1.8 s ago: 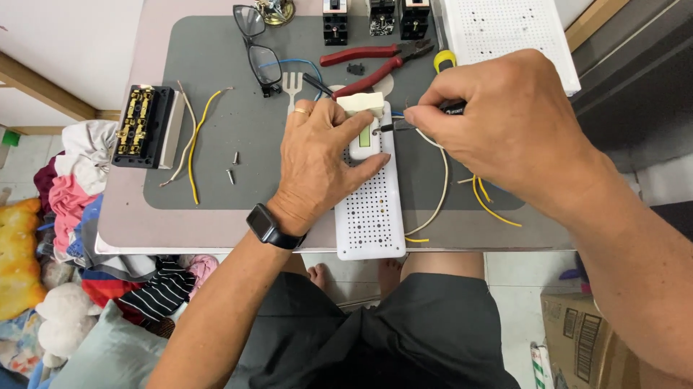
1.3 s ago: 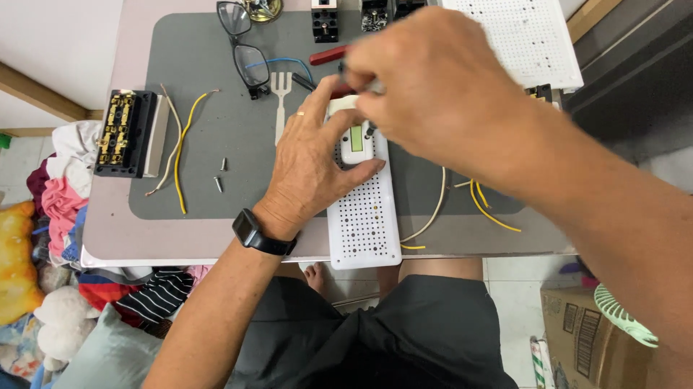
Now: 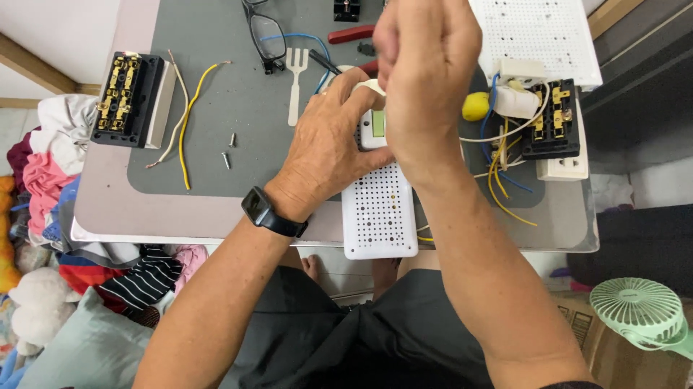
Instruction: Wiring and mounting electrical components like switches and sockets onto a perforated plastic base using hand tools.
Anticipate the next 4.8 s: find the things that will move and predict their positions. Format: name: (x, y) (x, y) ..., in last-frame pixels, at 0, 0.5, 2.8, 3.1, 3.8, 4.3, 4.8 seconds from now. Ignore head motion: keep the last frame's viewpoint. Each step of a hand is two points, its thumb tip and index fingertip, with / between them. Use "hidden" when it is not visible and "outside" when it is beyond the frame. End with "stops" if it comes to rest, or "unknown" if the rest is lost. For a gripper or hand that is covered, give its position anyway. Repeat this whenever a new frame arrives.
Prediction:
black precision screwdriver with blue cap: hidden hidden (411, 81) (421, 87) (416, 83) (418, 71) (419, 58)
left hand: (398, 144)/(381, 110) (398, 156)/(376, 111) (398, 160)/(380, 114) (397, 159)/(380, 113) (400, 158)/(378, 114) (411, 132)/(403, 99) (414, 106)/(373, 127)
right hand: outside/(402, 55) outside/(393, 42) (413, 59)/(371, 46) (416, 45)/(405, 43) (426, 57)/(385, 20) (415, 65)/(369, 34) (407, 12)/(381, 7)

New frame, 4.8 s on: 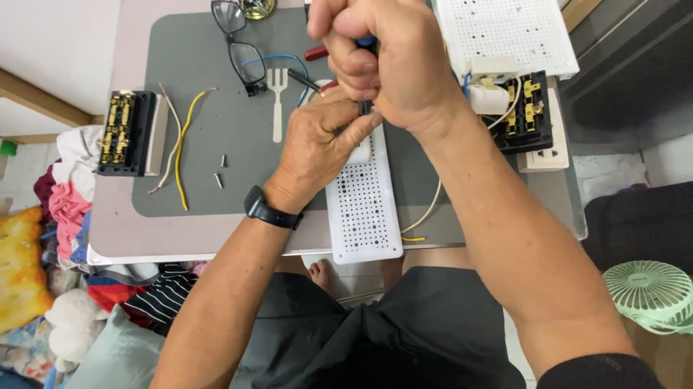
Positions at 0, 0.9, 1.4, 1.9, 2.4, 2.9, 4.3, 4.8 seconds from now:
black precision screwdriver with blue cap: (366, 73) (347, 58) (359, 77) (370, 94) (374, 96) (391, 84) hidden hidden
left hand: (374, 116)/(341, 137) (367, 133)/(334, 148) (369, 168)/(361, 105) (365, 167)/(357, 117) stops
right hand: (347, 33)/(323, 31) (317, 42)/(310, 17) (345, 67)/(361, 78) (358, 57)/(365, 61) (359, 69)/(366, 77) (379, 63)/(380, 58) (299, 81)/(309, 75) (311, 85)/(296, 75)

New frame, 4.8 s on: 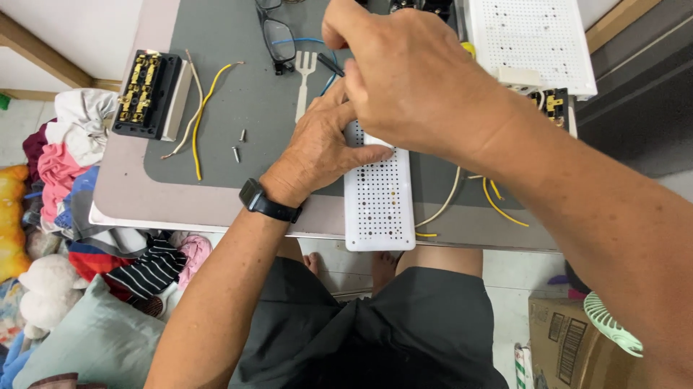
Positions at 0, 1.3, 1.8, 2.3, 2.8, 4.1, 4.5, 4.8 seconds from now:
left hand: (389, 154)/(391, 109) (387, 152)/(391, 108) (387, 149)/(385, 119) (384, 154)/(385, 119) (386, 149)/(390, 104) (386, 146)/(372, 77) (382, 150)/(376, 75) (384, 149)/(377, 83)
right hand: (360, 62)/(347, 50) (363, 66)/(346, 54) (375, 87)/(345, 68) (375, 56)/(379, 64) (377, 65)/(355, 50) (356, 61)/(334, 46) (359, 39)/(367, 44) (364, 46)/(348, 50)

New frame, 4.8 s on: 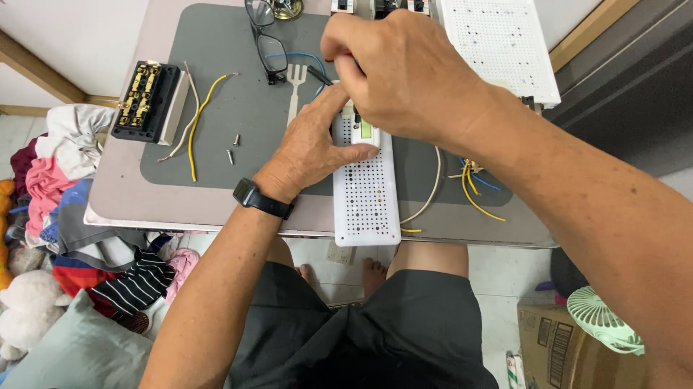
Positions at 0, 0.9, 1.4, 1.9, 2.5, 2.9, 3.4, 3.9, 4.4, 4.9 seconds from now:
black precision screwdriver with blue cap: (357, 92) (366, 93) (380, 86) (435, 89) (420, 176) (418, 179) (408, 180) stops
small thin black screwdriver: (321, 77) (321, 77) (321, 77) (321, 77) (321, 77) (321, 77) (336, 87) (348, 124) (422, 100) (392, 105)
left hand: (373, 150)/(366, 91) (374, 152)/(365, 87) (365, 136)/(357, 124) (361, 123)/(364, 120) (297, 58)/(295, 65) (227, 107)/(226, 113) (317, 70)/(326, 82) (331, 126)/(323, 131) (379, 153)/(369, 90) (375, 155)/(371, 92)
right hand: (353, 54)/(338, 58) (355, 62)/(351, 45) (369, 90)/(348, 30) (441, 87)/(432, 64) (431, 190)/(427, 181) (418, 190)/(420, 180) (439, 191)/(434, 187) (403, 168)/(418, 143) (428, 72)/(416, 51) (408, 62)/(392, 61)

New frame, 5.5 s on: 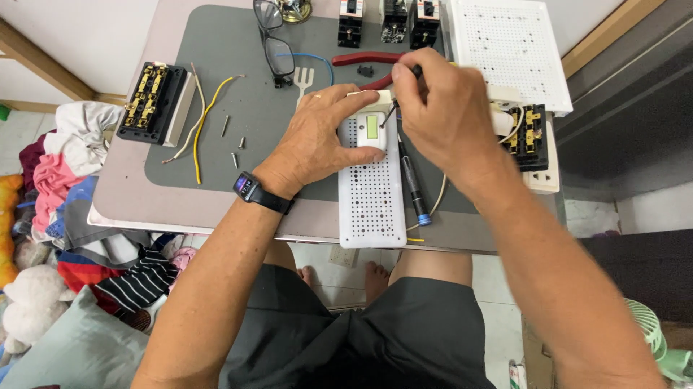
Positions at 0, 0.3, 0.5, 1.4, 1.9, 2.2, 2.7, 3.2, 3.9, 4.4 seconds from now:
small thin black screwdriver: (397, 102) (392, 106) (389, 108) (376, 120) (374, 121) (374, 122) (377, 107) (379, 92) hidden hidden
left hand: (379, 159)/(376, 98) (378, 159)/(377, 95) (378, 160)/(375, 95) (381, 158)/(381, 114) (381, 157)/(383, 112) stops
right hand: (404, 67)/(399, 77) (384, 85)/(393, 97) (388, 87)/(382, 104) (389, 87)/(375, 77) (389, 85)/(375, 74) (381, 80)/(368, 75) (387, 96)/(371, 74) (387, 93)/(369, 72) (385, 93)/(371, 86) (387, 93)/(373, 79)

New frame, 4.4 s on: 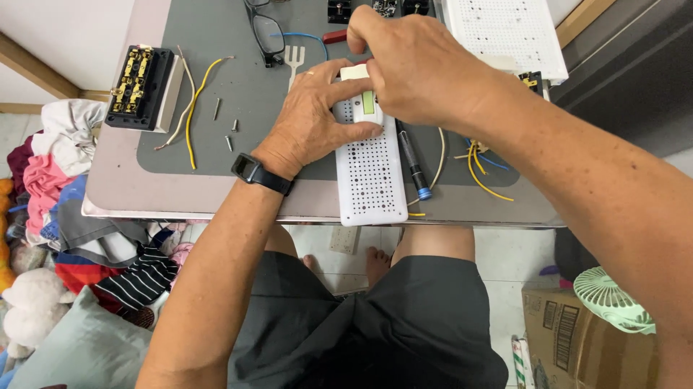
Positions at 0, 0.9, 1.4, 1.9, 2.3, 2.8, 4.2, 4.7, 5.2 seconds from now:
small thin black screwdriver: hidden hidden hidden (435, 155) (444, 156) (437, 156) (412, 149) (427, 133) (428, 110)
white switch with green rocker: (368, 106) (368, 106) (368, 106) (368, 106) (368, 106) (368, 106) (381, 27) (374, 25) (374, 20)
narrow white perforated base: (369, 158) (369, 158) (369, 158) (369, 158) (369, 158) (369, 158) (369, 158) (374, 132) (375, 119)
left hand: (376, 133)/(380, 86) (384, 123)/(383, 99) (371, 95)/(367, 108) (390, 75)/(374, 74) (294, 63)/(278, 68) (345, 119)/(354, 76) (386, 35)/outside (373, 22)/outside (368, 32)/outside
right hand: (380, 63)/(365, 49) (379, 78)/(356, 51) (418, 66)/(411, 70) (439, 157)/(429, 148) (444, 158)/(438, 147) (445, 157)/(440, 145) (426, 160)/(417, 152) (418, 127)/(416, 106) (395, 105)/(379, 112)

